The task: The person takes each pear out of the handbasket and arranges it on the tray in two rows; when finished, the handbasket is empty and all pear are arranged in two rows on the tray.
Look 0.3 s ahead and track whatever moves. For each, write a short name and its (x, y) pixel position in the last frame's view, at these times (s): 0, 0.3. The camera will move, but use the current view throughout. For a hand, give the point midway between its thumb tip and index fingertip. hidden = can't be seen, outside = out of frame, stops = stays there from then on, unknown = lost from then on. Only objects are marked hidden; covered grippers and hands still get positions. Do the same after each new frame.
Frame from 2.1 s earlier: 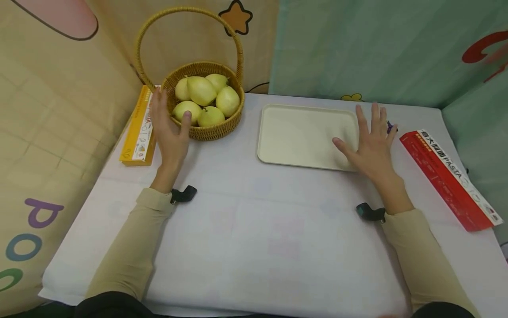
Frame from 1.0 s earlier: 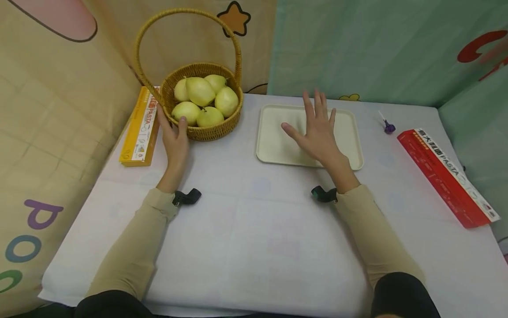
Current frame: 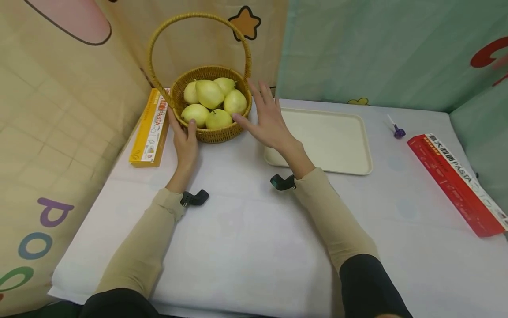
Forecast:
right hand: (239, 96) (227, 85)

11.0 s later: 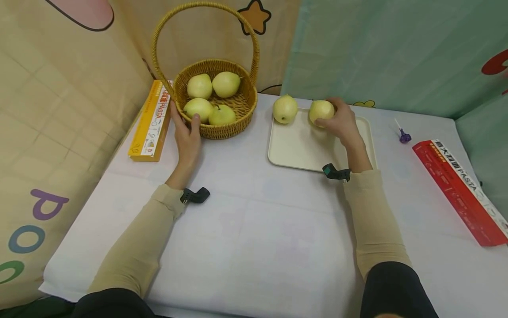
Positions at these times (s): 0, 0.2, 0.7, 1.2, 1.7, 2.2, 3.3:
right hand: (321, 108) (322, 108) (321, 107) (322, 96) (303, 93) (262, 102) (213, 111)

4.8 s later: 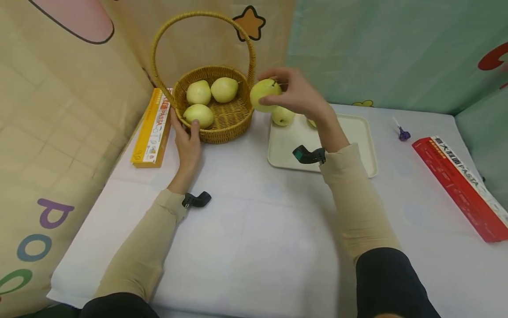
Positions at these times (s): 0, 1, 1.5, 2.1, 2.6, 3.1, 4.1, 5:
yellow-green pear: (265, 95) (345, 125) (355, 129) (360, 126) (358, 121) stops
right hand: (257, 90) (345, 112) (359, 119) (363, 117) (363, 113) (354, 115) (357, 110) (338, 99)

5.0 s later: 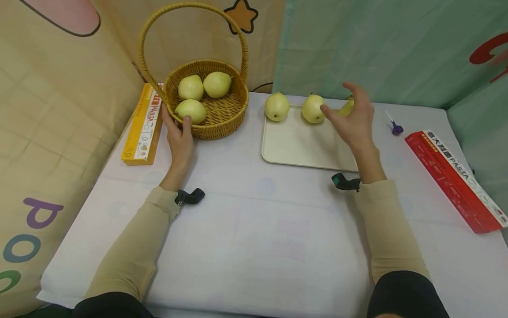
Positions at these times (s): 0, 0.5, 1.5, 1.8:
right hand: (332, 94) (292, 98) (200, 95) (188, 102)

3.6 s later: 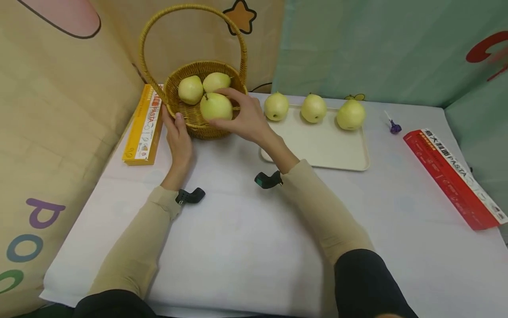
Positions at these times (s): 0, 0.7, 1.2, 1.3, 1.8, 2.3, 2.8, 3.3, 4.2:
yellow-green pear: (216, 108) (266, 138) (272, 144) stops
right hand: (209, 106) (262, 134) (275, 144) (274, 141) (270, 141) (271, 142) (281, 126) (274, 102) (214, 78)

